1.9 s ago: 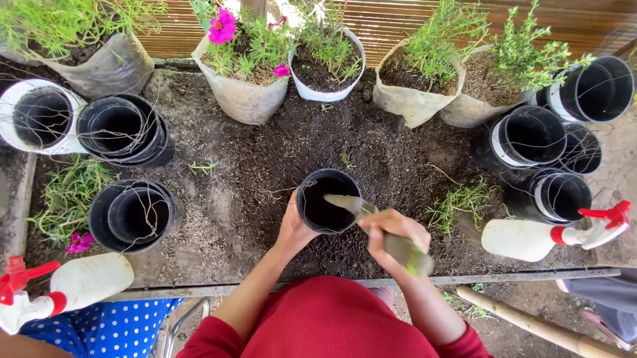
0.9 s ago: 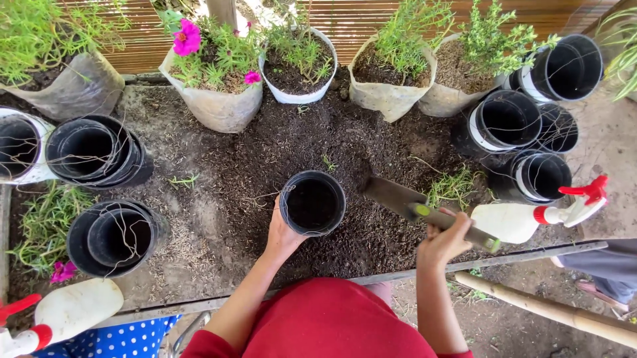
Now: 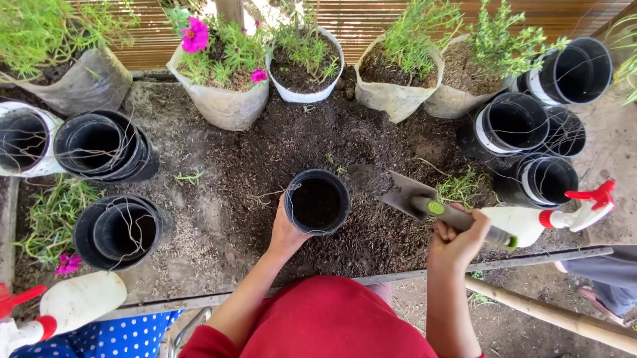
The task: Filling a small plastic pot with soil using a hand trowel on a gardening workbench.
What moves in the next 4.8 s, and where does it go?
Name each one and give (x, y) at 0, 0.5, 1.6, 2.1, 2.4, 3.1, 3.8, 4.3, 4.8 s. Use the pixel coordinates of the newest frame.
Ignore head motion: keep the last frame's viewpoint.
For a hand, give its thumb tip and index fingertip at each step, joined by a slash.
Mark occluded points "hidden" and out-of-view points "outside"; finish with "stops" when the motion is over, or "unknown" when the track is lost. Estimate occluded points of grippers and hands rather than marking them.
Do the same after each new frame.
hand trowel with grey and green handle: (428, 205) (349, 225) (346, 220) (335, 229) (458, 196) (398, 194) (369, 217) (353, 214) (335, 218)
left hand: (316, 219)/(305, 195) (326, 219)/(319, 198) (329, 224)/(307, 191) (325, 226)/(296, 190) (318, 227)/(303, 195) (318, 226)/(304, 196) (318, 229)/(300, 195) (313, 225)/(301, 204) (314, 220)/(301, 195)
right hand: (470, 212)/(465, 220) (352, 236)/(352, 231) (343, 220)/(343, 227) (331, 241)/(330, 241) (499, 205)/(503, 218) (431, 198)/(428, 202) (365, 225)/(365, 227) (354, 218)/(351, 218) (335, 222)/(338, 226)

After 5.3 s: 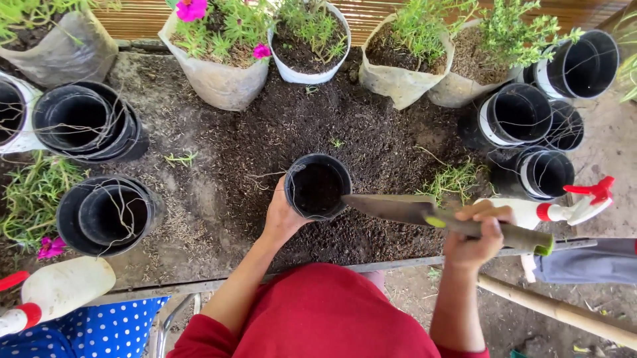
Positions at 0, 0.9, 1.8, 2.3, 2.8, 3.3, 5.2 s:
hand trowel with grey and green handle: (434, 218) (423, 222) (390, 187) (422, 189) (354, 205) (338, 212) (364, 210)
left hand: (312, 217)/(299, 182) (329, 216)/(302, 177) (326, 220)/(299, 181) (325, 221)/(305, 184) (324, 214)/(310, 181) (312, 213)/(298, 177) (317, 210)/(305, 188)
right hand: (482, 217)/(476, 225) (458, 219)/(457, 225) (424, 192)/(416, 194) (475, 189)/(462, 196) (359, 197)/(359, 204) (349, 217)/(352, 222) (379, 214)/(378, 218)

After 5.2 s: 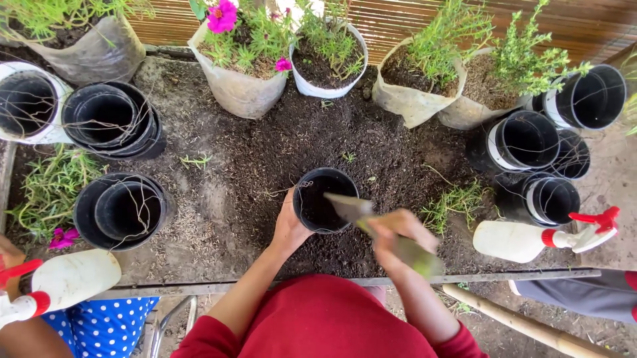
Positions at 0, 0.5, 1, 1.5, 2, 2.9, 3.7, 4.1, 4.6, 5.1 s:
hand trowel with grey and green handle: (372, 223) (425, 195) (409, 197) (374, 220) (379, 219) (456, 215) (403, 192) (416, 193) (382, 215) (365, 223)
left hand: (326, 219)/(315, 197) (327, 219)/(312, 193) (333, 224)/(309, 189) (324, 220)/(316, 195) (338, 228)/(299, 185) (332, 226)/(309, 189) (333, 222)/(307, 193) (334, 221)/(312, 195) stops
right hand: (387, 227)/(385, 231) (468, 196)/(467, 203) (444, 206)/(437, 208) (392, 225)/(393, 233) (384, 223)/(381, 227) (503, 219)/(504, 225) (439, 194)/(434, 198) (459, 195)/(450, 199) (411, 215)/(405, 224) (370, 227)/(370, 233)

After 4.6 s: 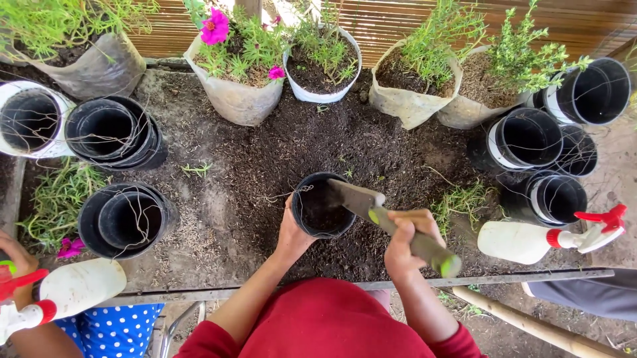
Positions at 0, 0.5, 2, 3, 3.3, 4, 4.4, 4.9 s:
hand trowel with grey and green handle: (380, 216) (361, 224) (441, 193) (420, 201) (384, 224) (345, 222) (367, 224) (371, 242)
left hand: (329, 222)/(316, 197) (328, 222)/(312, 200) (327, 227)/(307, 196) (335, 229)/(299, 190) (335, 232)/(299, 188) (328, 222)/(319, 199) (322, 222)/(311, 198) (332, 231)/(301, 190)
right hand: (409, 215)/(403, 225) (366, 228)/(367, 234) (487, 194)/(488, 201) (471, 196)/(464, 201) (407, 239)/(407, 236) (354, 221)/(355, 228) (376, 225)/(376, 229) (393, 252)/(388, 256)

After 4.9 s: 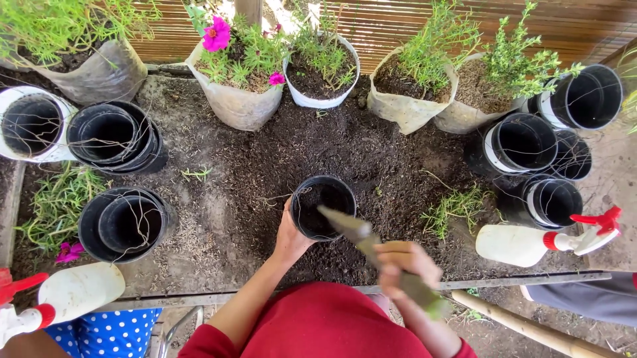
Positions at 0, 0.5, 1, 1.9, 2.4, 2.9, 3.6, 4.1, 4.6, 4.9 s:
hand trowel with grey and green handle: (370, 245) (394, 170) (436, 205) (414, 205) (374, 227) (372, 225) (393, 196) (423, 193) (374, 235) (391, 228)
left hand: (331, 234)/(300, 194) (331, 232)/(303, 192) (329, 235)/(305, 196) (324, 236)/(305, 201) (326, 236)/(307, 204) (327, 233)/(305, 197) (329, 232)/(311, 203) (332, 230)/(306, 194) stops
right hand: (392, 254)/(387, 258) (433, 175)/(423, 181) (483, 204)/(479, 212) (462, 199)/(452, 208) (386, 234)/(385, 234) (385, 227)/(383, 232) (427, 196)/(418, 201) (468, 191)/(458, 198) (386, 249)/(384, 248) (455, 263)/(414, 242)

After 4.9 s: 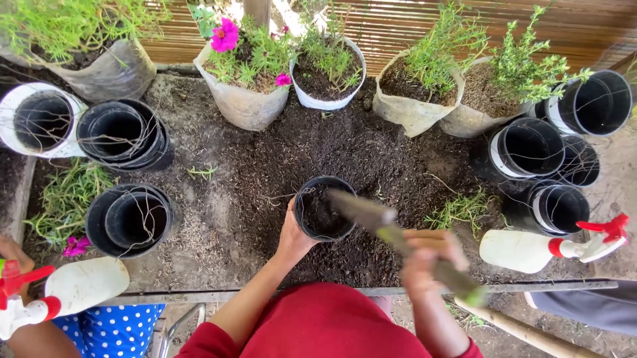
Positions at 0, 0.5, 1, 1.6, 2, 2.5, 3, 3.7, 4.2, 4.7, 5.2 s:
hand trowel with grey and green handle: (393, 233) (391, 198) (413, 207) (365, 234) (387, 242) (400, 208) (417, 199) (376, 246) (437, 211) (401, 198) (401, 198)
left hand: (336, 236)/(304, 196) (330, 244)/(312, 211) (339, 241)/(309, 199) (337, 239)/(305, 195) (335, 235)/(306, 196) (336, 239)/(307, 201) (336, 241)/(307, 201) (337, 240)/(307, 198) (330, 236)/(311, 205) (334, 237)/(303, 200) (332, 237)/(307, 203)
right hand: (458, 269)/(416, 247) (426, 200)/(416, 205) (464, 203)/(454, 209) (378, 253)/(378, 249) (418, 248)/(410, 255) (433, 208)/(437, 216) (463, 200)/(450, 204) (394, 272)/(393, 267) (435, 213)/(430, 220) (419, 228)/(406, 208) (458, 217)/(460, 214)

